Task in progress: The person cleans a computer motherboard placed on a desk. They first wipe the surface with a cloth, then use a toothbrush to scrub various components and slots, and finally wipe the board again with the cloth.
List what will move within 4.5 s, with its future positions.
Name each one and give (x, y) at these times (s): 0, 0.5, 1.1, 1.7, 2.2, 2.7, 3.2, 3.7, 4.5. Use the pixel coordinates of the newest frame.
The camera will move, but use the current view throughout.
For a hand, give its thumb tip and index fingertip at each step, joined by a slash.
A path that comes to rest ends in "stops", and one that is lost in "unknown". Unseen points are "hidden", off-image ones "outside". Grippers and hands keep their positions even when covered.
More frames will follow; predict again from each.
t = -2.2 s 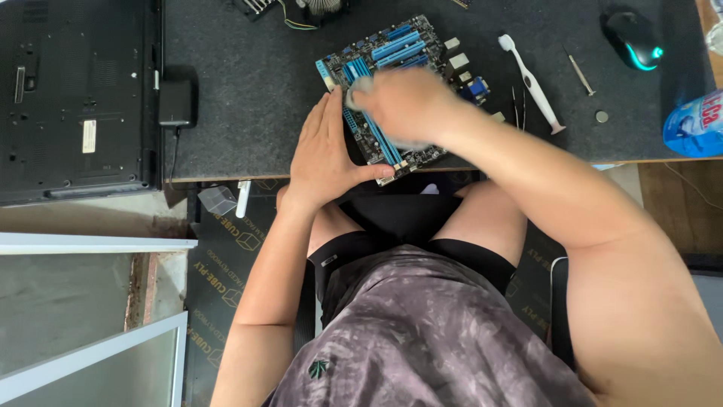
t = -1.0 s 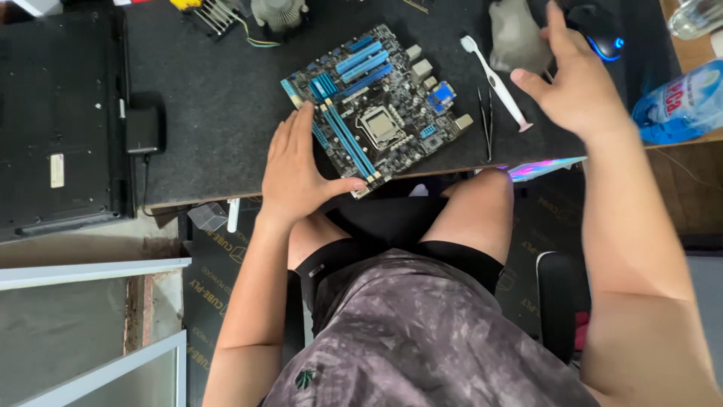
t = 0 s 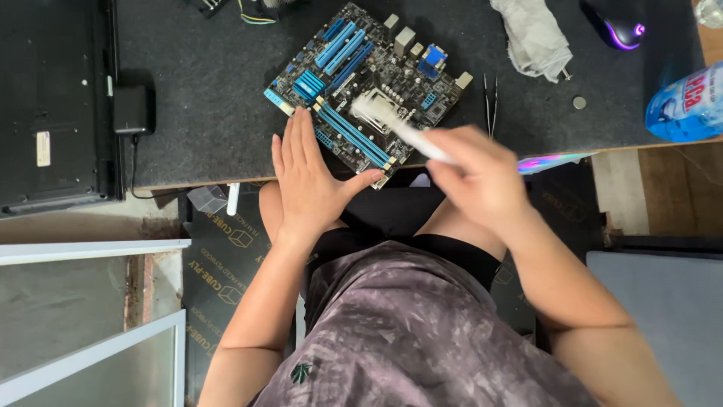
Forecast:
white toothbrush: (423, 142) (377, 153) (401, 163) (379, 132) (389, 147) (408, 164) (430, 176) (413, 175) (418, 178)
left hand: (385, 178)/(305, 112) (387, 176)/(309, 109) (388, 176)/(310, 110) (387, 177)/(318, 103) stops
right hand: (430, 160)/(420, 136) (395, 171)/(379, 158) (426, 176)/(411, 164) (390, 140)/(375, 126) (404, 162)/(388, 146) (428, 178)/(405, 160) (451, 190)/(430, 175) (434, 181)/(411, 169) (439, 191)/(415, 175)

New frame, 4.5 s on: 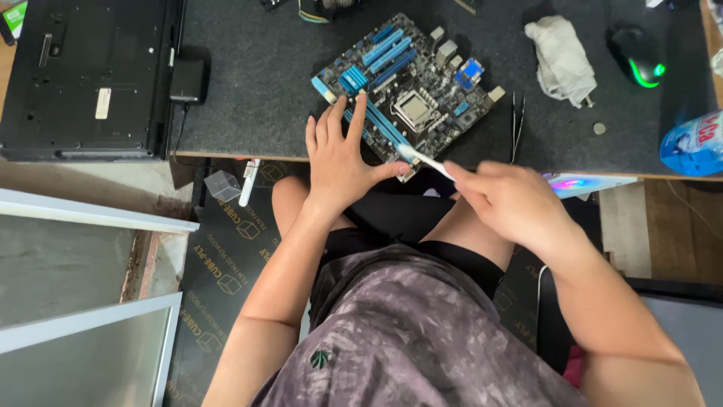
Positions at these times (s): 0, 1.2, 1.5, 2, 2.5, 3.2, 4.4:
white toothbrush: (446, 171) (440, 164) (416, 140) (423, 148) (424, 153) (418, 141) (435, 155)
left hand: (413, 170)/(363, 95) (411, 171)/(361, 94) (387, 160)/(363, 96) (386, 155)/(363, 96) stops
right hand: (462, 187)/(442, 171) (455, 181)/(437, 162) (432, 151)/(413, 138) (439, 164)/(420, 147) (447, 174)/(421, 151) (442, 163)/(419, 142) (460, 172)/(434, 149)

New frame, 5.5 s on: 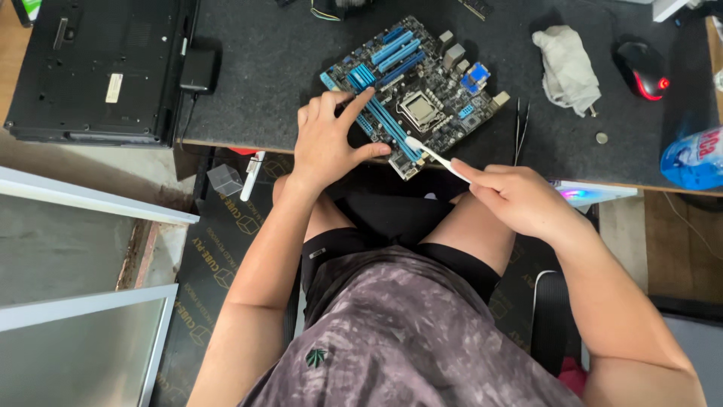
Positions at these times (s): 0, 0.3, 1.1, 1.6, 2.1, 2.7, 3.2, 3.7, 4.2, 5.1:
white toothbrush: (452, 167) (413, 131) (422, 138) (436, 149) (449, 160) (436, 151) (453, 168) (438, 172) (432, 177) (469, 186)
left hand: (390, 153)/(371, 92) (391, 153)/(369, 90) (391, 148)/(368, 88) (392, 148)/(368, 87) (390, 149)/(367, 89) (389, 149)/(367, 89) (391, 151)/(368, 90) (389, 148)/(366, 89) (387, 149)/(365, 89) (385, 151)/(361, 105)
right hand: (477, 186)/(451, 163) (434, 146)/(409, 124) (447, 154)/(423, 130) (460, 164)/(433, 142) (474, 173)/(447, 154) (460, 169)/(436, 147) (478, 180)/(453, 162) (458, 192)/(436, 165) (448, 200)/(431, 172) (484, 210)/(483, 181)

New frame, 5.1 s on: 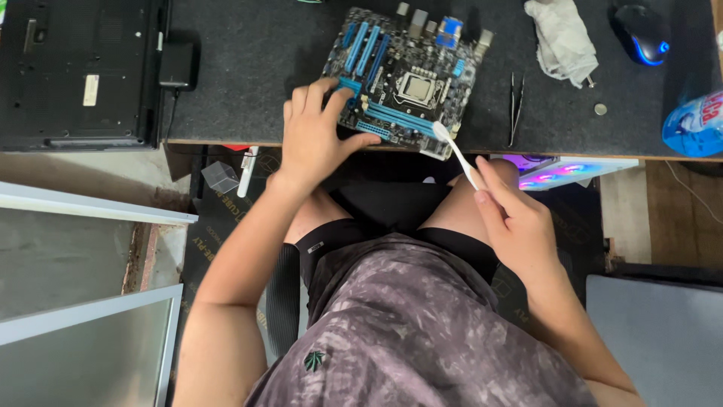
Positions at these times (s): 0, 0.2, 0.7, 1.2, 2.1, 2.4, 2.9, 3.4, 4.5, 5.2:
white toothbrush: (467, 170) (457, 173) (462, 173) (465, 171) (489, 167) (493, 169) (482, 155) (476, 165) (490, 162) (481, 158)
left hand: (378, 139)/(350, 93) (389, 146)/(357, 109) (390, 150)/(380, 102) (392, 149)/(381, 102) (397, 149)/(381, 103) (394, 147)/(383, 100) (393, 143)/(382, 98) (396, 150)/(382, 101) stops
right hand: (484, 194)/(481, 164) (472, 200)/(459, 178) (474, 207)/(459, 180) (474, 204)/(463, 175) (497, 193)/(486, 171) (505, 203)/(494, 173) (491, 186)/(483, 155) (489, 191)/(475, 170) (499, 185)/(488, 164) (488, 183)/(477, 161)

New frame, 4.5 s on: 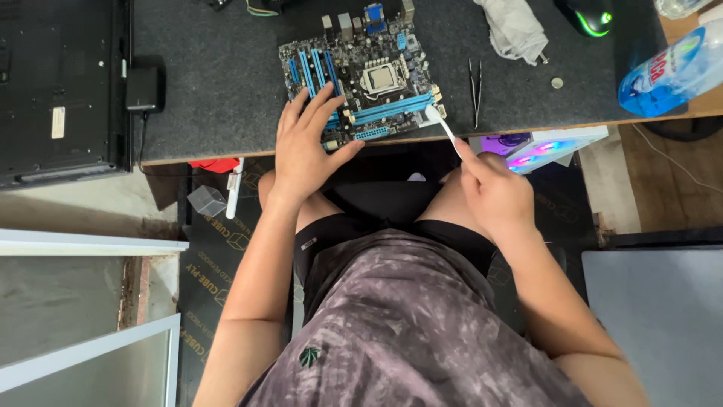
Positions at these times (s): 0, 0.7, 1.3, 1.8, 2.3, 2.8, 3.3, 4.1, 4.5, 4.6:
white toothbrush: (456, 145) (447, 142) (442, 143) (456, 135) (443, 139) (428, 149) (439, 147) (408, 154) (405, 139) (411, 133)
left hand: (364, 143)/(343, 99) (364, 143)/(343, 98) (362, 143)/(341, 97) (361, 144)/(342, 96) (342, 134)/(341, 83) (345, 132)/(340, 83) (356, 141)/(339, 93) stops
right hand: (468, 166)/(455, 147) (458, 166)/(444, 145) (454, 165)/(438, 146) (474, 147)/(455, 132) (469, 148)/(442, 138) (444, 176)/(430, 150) (457, 170)/(441, 153) (418, 181)/(402, 158) (419, 158)/(402, 143) (424, 153)/(410, 135)

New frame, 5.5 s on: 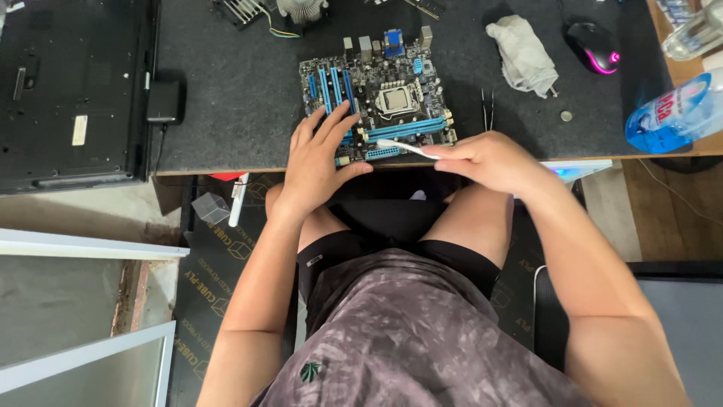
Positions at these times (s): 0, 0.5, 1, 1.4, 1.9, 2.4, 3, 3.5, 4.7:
white toothbrush: (426, 153) (420, 152) (432, 149) (420, 177) (400, 189) (412, 178) (413, 156) (415, 161) (432, 138)
left hand: (374, 172)/(358, 119) (372, 172)/(357, 117) (372, 169)/(356, 117) (407, 196)/(377, 131) (371, 203)/(377, 131) (396, 200)/(386, 134) (398, 199)/(389, 134) (400, 199)/(386, 131) (351, 120)/(354, 133)
right hand: (435, 166)/(422, 147) (430, 165)/(415, 148) (445, 164)/(427, 147) (423, 215)/(425, 172) (395, 226)/(396, 184) (404, 214)/(408, 173) (402, 194)/(414, 151) (405, 201)/(414, 156) (482, 123)/(445, 128)

